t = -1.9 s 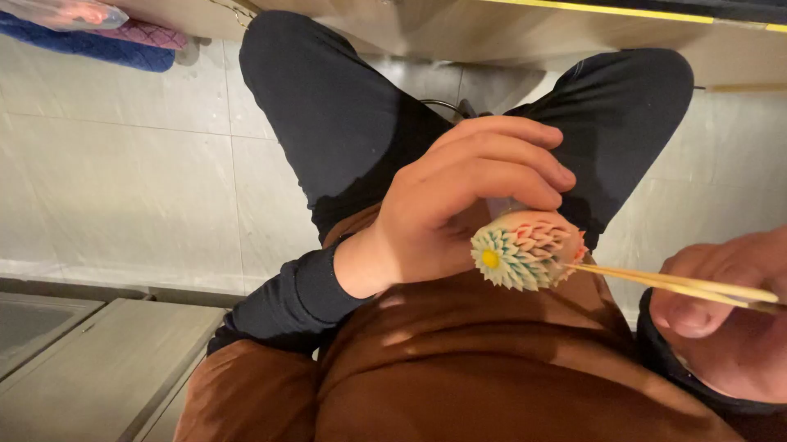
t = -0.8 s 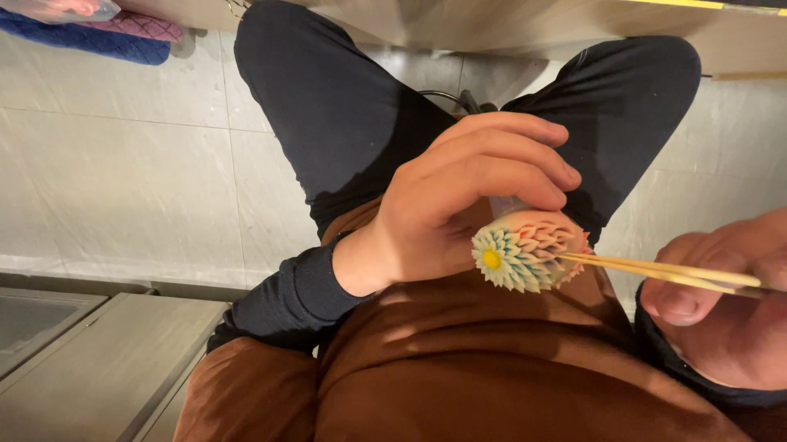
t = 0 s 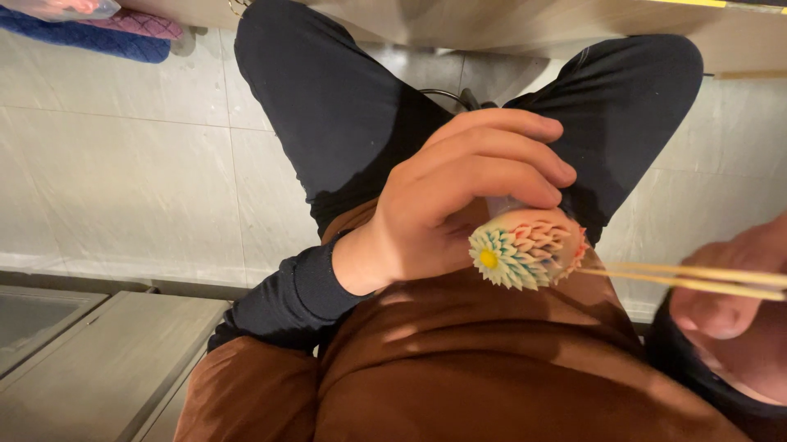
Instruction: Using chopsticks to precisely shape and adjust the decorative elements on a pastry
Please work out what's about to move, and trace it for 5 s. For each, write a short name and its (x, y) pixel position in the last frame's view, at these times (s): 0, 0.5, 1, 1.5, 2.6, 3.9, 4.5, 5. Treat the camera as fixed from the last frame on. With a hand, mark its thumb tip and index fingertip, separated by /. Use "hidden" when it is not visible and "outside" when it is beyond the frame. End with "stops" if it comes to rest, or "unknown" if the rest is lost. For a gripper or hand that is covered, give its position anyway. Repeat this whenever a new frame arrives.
flower-shaped pastry on a holder: (526, 248) (530, 249) (530, 248) (530, 246) (532, 242) (520, 215) (475, 155) (478, 158)
pair of wooden chopsticks: (689, 277) (676, 267) (658, 260) (655, 258) (667, 255) (778, 163) outside (769, 74)
left hand: (545, 233)/(551, 192) (557, 228)/(552, 194) (567, 230)/(551, 193) (566, 228)/(549, 192) (562, 223)/(554, 188) (539, 194)/(536, 167) (513, 184)/(492, 126) (514, 183)/(493, 122)
right hand: (741, 302)/(739, 325) (770, 278)/(764, 251) (646, 266)/(708, 280) (651, 247)/(701, 282) (712, 232)/(711, 306) outside outside (778, 24)/(779, 17)

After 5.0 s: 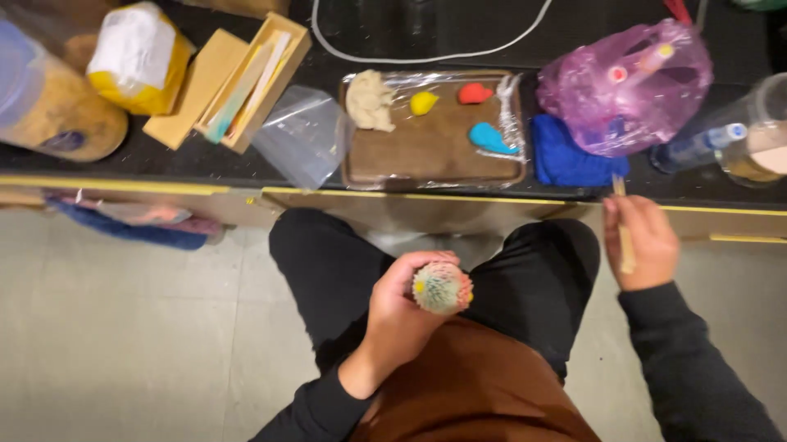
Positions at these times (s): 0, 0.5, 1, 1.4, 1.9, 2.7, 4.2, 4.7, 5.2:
flower-shaped pastry on a holder: (441, 287) (479, 357) (469, 359) (469, 359) (466, 358) (467, 358) (460, 322) (475, 351) (475, 355)
pair of wooden chopsticks: (623, 228) (620, 353) (602, 385) (604, 389) (595, 382) (604, 383) (561, 398) (605, 378) (631, 366)
left hand: (470, 304)/(447, 262) (489, 347)/(490, 317) (487, 346)/(479, 319) (486, 347)/(480, 319) (478, 343)/(478, 318) (480, 344)/(480, 319) (469, 312)/(455, 287) (489, 333)/(478, 309) (490, 337)/(482, 313)
right hand: (613, 202)/(613, 198) (690, 353)/(679, 376) (607, 385)/(650, 421) (620, 398)/(662, 418) (630, 399)/(628, 422) (604, 405)/(645, 423) (557, 390)/(539, 376) unknown

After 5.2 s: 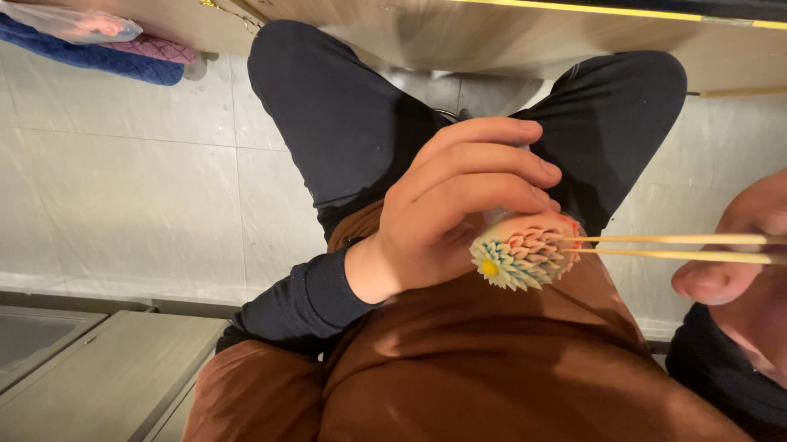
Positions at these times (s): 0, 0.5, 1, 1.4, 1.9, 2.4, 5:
flower-shaped pastry on a holder: (526, 250) (525, 249) (526, 246) (527, 244) (529, 245) (530, 244) (505, 203)
pair of wooden chopsticks: (674, 247) (660, 245) (654, 244) (650, 246) (652, 247) (662, 246) hidden
left hand: (553, 229)/(547, 196) (549, 226)/(543, 192) (551, 227)/(543, 190) (548, 224)/(543, 189) (549, 227)/(548, 190) (559, 226)/(548, 189) (531, 197)/(514, 152)
right hand: (735, 269)/(761, 262) (690, 284)/(733, 250) (736, 238)/(733, 267) (688, 298)/(724, 272) (692, 281)/(740, 277) (694, 260)/(712, 293) unknown

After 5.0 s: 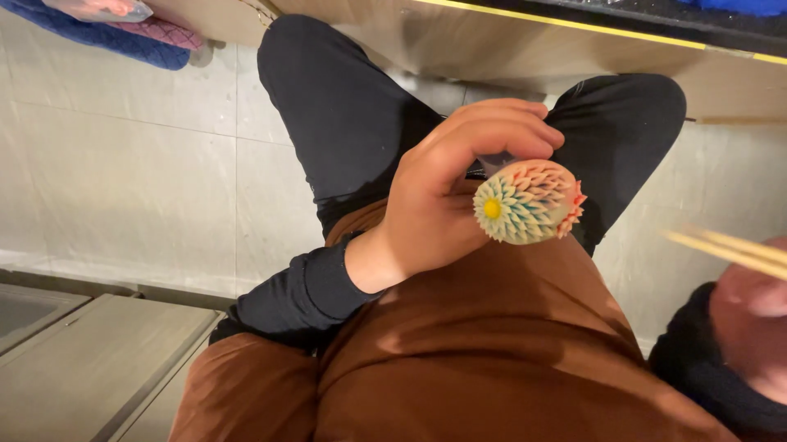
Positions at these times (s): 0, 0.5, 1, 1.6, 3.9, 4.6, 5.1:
flower-shaped pastry on a holder: (529, 201) (530, 190) (537, 206) (535, 210) (542, 230) stops
pair of wooden chopsticks: hidden (689, 243) (676, 250) (661, 253) (697, 300) (673, 262) (664, 261)
left hand: (556, 198)/(543, 151) (555, 188)/(543, 144) (555, 196)/(550, 158) (553, 201)/(551, 162) (559, 191)/(542, 170) (565, 198)/(543, 177) (560, 202)/(541, 176)

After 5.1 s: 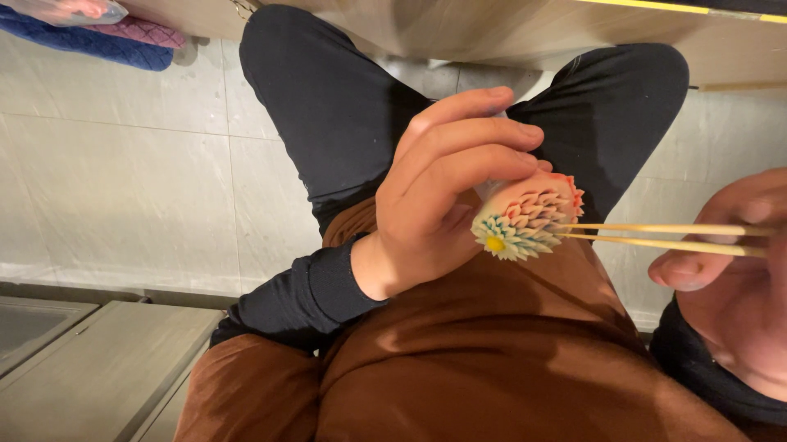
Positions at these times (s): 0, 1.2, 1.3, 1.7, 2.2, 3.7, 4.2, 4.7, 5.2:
flower-shaped pastry on a holder: (528, 216) (528, 216) (528, 216) (527, 214) (528, 215) (519, 185) (517, 186) (518, 186) (514, 193)
pair of wooden chopsticks: (664, 236) (665, 234) (665, 234) (664, 240) (666, 243) (651, 225) (646, 222) (646, 220) (678, 234)
left hand: (549, 185)/(527, 159) (550, 180)/(528, 158) (547, 183)/(528, 158) (548, 183)/(529, 156) (548, 186)/(530, 159) (544, 180)/(521, 137) (545, 181)/(519, 139) (544, 179)/(519, 136) (538, 178)/(516, 142)
right hand: (675, 236)/(717, 259) (716, 221)/(721, 273) (744, 213)/(721, 268) (722, 219)/(679, 289) (706, 227)/(694, 291) (755, 217)/(664, 266) (758, 217)/(663, 265) (763, 225)/(678, 251) (647, 233)/(694, 262)

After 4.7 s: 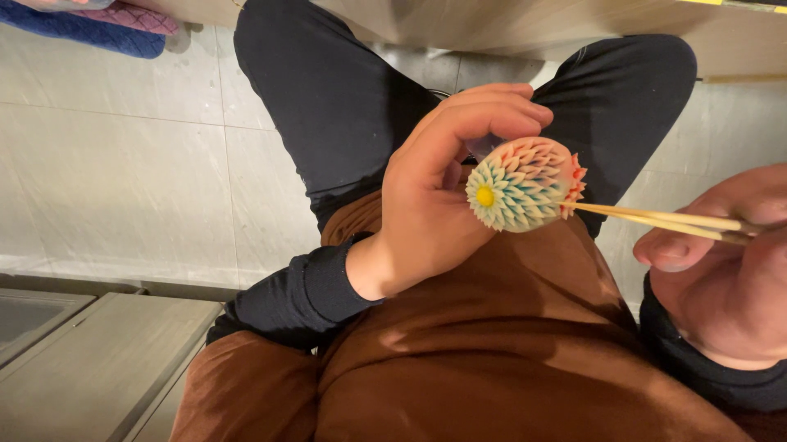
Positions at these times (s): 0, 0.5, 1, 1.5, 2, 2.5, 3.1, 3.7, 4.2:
flower-shaped pastry on a holder: (525, 184) (522, 192) (525, 197) (525, 198) (524, 199) (526, 202) (527, 204) (526, 201) (511, 177)
pair of wooden chopsticks: (654, 219) (685, 232) (674, 230) (662, 230) (660, 230) (661, 233) (665, 240) (674, 247) outside
left hand: (552, 177)/(528, 132) (548, 177)/(525, 139) (545, 178)/(525, 139) (547, 176)/(524, 140) (543, 178)/(523, 143) (541, 182)/(525, 148) (546, 179)/(525, 147) (543, 179)/(522, 146) (538, 170)/(514, 123)
right hand: (778, 226)/(686, 251) (653, 230)/(699, 261) (767, 216)/(760, 211) (763, 213)/(743, 223) (726, 209)/(722, 260) (695, 211)/(695, 284) (672, 228)/(715, 284) (693, 243)/(696, 293) outside

